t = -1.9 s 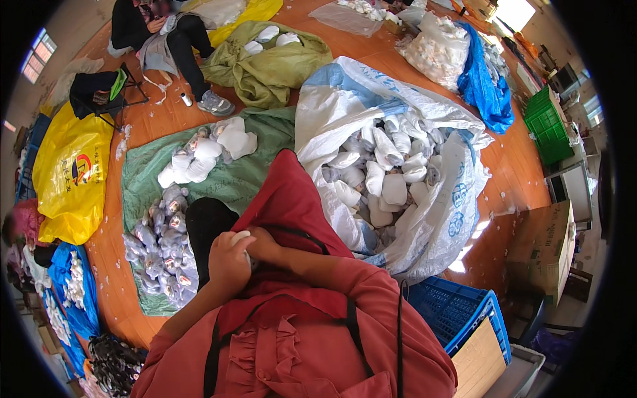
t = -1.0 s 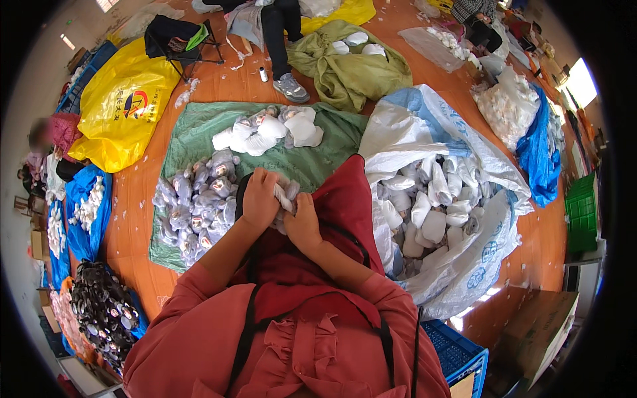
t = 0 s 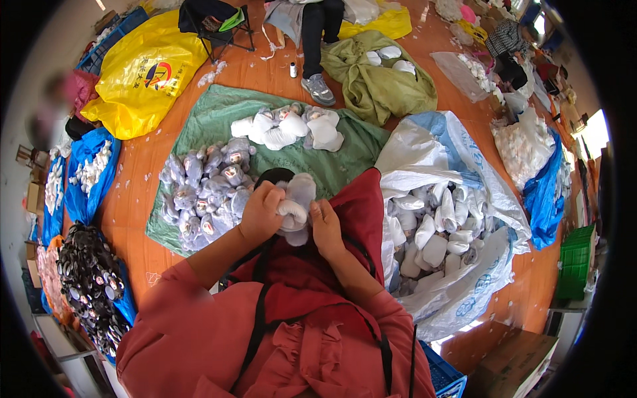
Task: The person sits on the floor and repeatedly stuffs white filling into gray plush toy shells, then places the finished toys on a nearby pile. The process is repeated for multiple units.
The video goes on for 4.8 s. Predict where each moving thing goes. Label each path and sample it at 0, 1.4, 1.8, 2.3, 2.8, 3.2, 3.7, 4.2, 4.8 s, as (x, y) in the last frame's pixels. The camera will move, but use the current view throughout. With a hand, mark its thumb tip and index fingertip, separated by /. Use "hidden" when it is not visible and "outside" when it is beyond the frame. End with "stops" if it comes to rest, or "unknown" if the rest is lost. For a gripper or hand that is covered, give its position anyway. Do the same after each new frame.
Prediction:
gray plush doll: (296, 209) (292, 224) (291, 215) (309, 223) (322, 224) (313, 225) (317, 214) stops
left hand: (282, 209)/(283, 195) (285, 220)/(295, 207) (278, 210)/(285, 192) (292, 243)/(302, 242) (301, 243)/(307, 238) (292, 235)/(297, 231) (292, 204)/(293, 200) (288, 202)/(284, 205) (285, 197)/(278, 197)
right hand: (312, 203)/(310, 215) (313, 221)/(313, 222) (313, 223)/(311, 225) (334, 200)/(329, 208) (345, 193)/(334, 199) (345, 196)/(335, 199) (349, 192)/(335, 192) (347, 195)/(331, 193) (354, 195)/(340, 192)

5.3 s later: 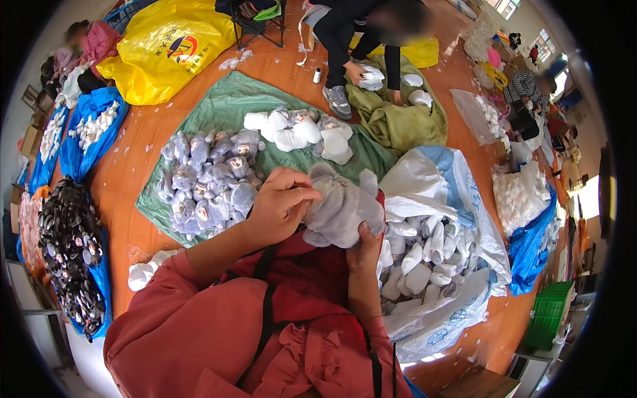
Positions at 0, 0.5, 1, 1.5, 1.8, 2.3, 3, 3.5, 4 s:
gray plush doll: (341, 208) (348, 206) (343, 213) (340, 222) (354, 230) (312, 176) hidden hidden hidden
white inside-out plush shell: hidden hidden hidden hidden hidden hidden (292, 198) (291, 201) (304, 169)
left hand: (309, 198)/(316, 195) (319, 210)/(316, 204) (301, 201)/(300, 201) (304, 201)/(302, 205) (319, 228)/(314, 195) (289, 194)/(287, 173) (230, 193)/(231, 178) (277, 205)/(269, 197) (284, 173)/(282, 169)
right hand: (361, 223)/(366, 201) (363, 227)/(376, 208) (367, 232)/(385, 216) (366, 238)/(382, 219) (380, 245)/(392, 224) (400, 214)/(403, 205) (406, 246)/(407, 245) (368, 277)/(376, 277) (362, 278)/(367, 275)

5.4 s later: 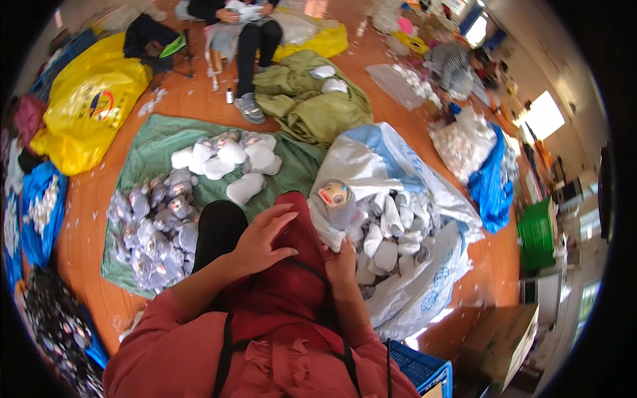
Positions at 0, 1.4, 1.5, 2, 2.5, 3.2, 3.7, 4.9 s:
gray plush doll with white lining: (331, 209) (286, 249) (284, 251) (291, 249) (299, 236) (310, 223) (295, 220) (293, 223)
left hand: (292, 249)/(294, 215) (279, 238)/(275, 230) (281, 238)/(275, 231) (285, 236)/(282, 229) (302, 247)/(294, 223) (305, 248)/(319, 236) (281, 209)/(281, 195) (279, 206)/(276, 201)
right hand: (339, 236)/(338, 230) (296, 254)/(293, 209) (293, 254)/(290, 214) (290, 246)/(301, 220) (302, 227)/(305, 211) (313, 216)/(313, 206) (293, 229)/(307, 216) (283, 244)/(297, 222)

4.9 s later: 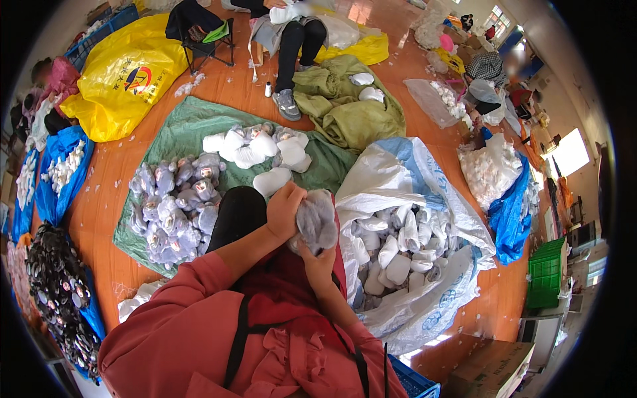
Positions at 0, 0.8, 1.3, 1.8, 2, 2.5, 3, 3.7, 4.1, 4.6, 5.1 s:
gray plush doll with white lining: (316, 221) (317, 220) (318, 215) (309, 215) (303, 224) (290, 242) (284, 241) (274, 232) (272, 235) stops
left hand: (305, 202)/(303, 197) (310, 252)/(315, 241) (310, 234)/(318, 223) (307, 210)/(313, 207) (306, 233)/(309, 234) (281, 251)/(292, 238) (273, 263)/(287, 249) (250, 215)/(273, 215) (251, 224)/(276, 223) (242, 222)/(266, 226) (248, 227)/(271, 229)
right hand: (303, 240)/(320, 221) (336, 227)/(334, 225) (322, 228)/(319, 234) (318, 243)/(316, 243) (343, 235)/(343, 230) (318, 235)/(320, 225) (322, 229)/(328, 229) (325, 227)/(320, 220) (309, 225)/(309, 224) (319, 229)/(319, 219) (319, 236)/(320, 215)

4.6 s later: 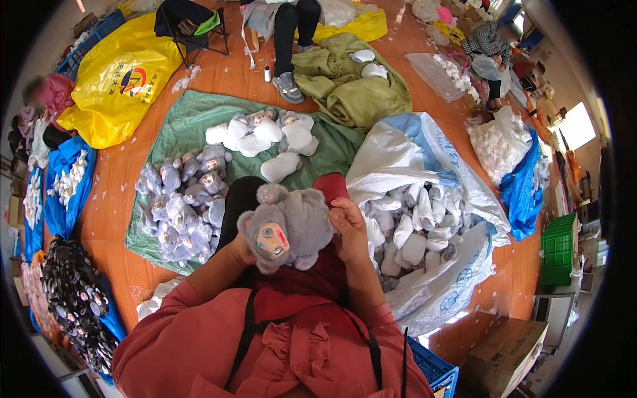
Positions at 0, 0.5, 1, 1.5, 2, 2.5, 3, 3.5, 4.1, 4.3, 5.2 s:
gray plush doll with white lining: (286, 228) (287, 228) (288, 237) (294, 237) (304, 222) (306, 224) (307, 211) (303, 221) (275, 195) (214, 178) hidden
left hand: (252, 214)/(277, 216) (258, 219)/(283, 219) (267, 235)/(288, 233) (282, 230)/(298, 228) (297, 226)/(288, 203) (292, 232)/(281, 190) (288, 226)/(274, 182) (283, 236)/(284, 210) (258, 206)/(251, 189) (207, 183)/(198, 182) (209, 197)/(206, 188)
right hand: (332, 216)/(331, 205) (333, 224)/(332, 201) (314, 240)/(307, 215) (316, 214)/(306, 209) (337, 204)/(327, 203) (342, 210)/(331, 211) (340, 220)/(331, 197) (326, 224)/(329, 203) (351, 207)/(342, 198) (347, 207)/(340, 200) (328, 210)/(320, 200)

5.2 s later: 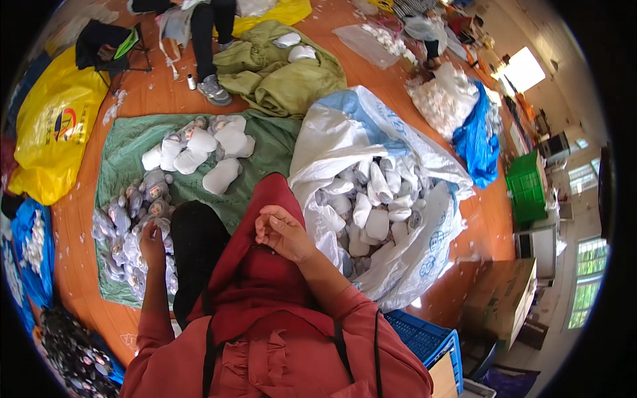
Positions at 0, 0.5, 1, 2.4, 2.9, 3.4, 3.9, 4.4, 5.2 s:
gray plush shell with white lining: hidden hidden hidden (344, 209) (257, 258) (241, 276) (250, 274) (254, 260) (265, 246)
left hand: (158, 231)/(153, 222) (199, 218)/(202, 210) (201, 216)/(203, 212) (234, 219)/(237, 216) (243, 261)/(238, 227) (236, 266)/(225, 247) (238, 265)/(231, 254) (248, 277)/(237, 243) (266, 265)/(248, 240)
right hand: (273, 219)/(262, 212) (302, 188)/(300, 183) (293, 276)/(293, 273) (353, 222)/(356, 207) (264, 261)/(267, 230) (278, 282)/(252, 240) (246, 271)/(244, 253) (252, 256)/(258, 236) (263, 233)/(270, 223)

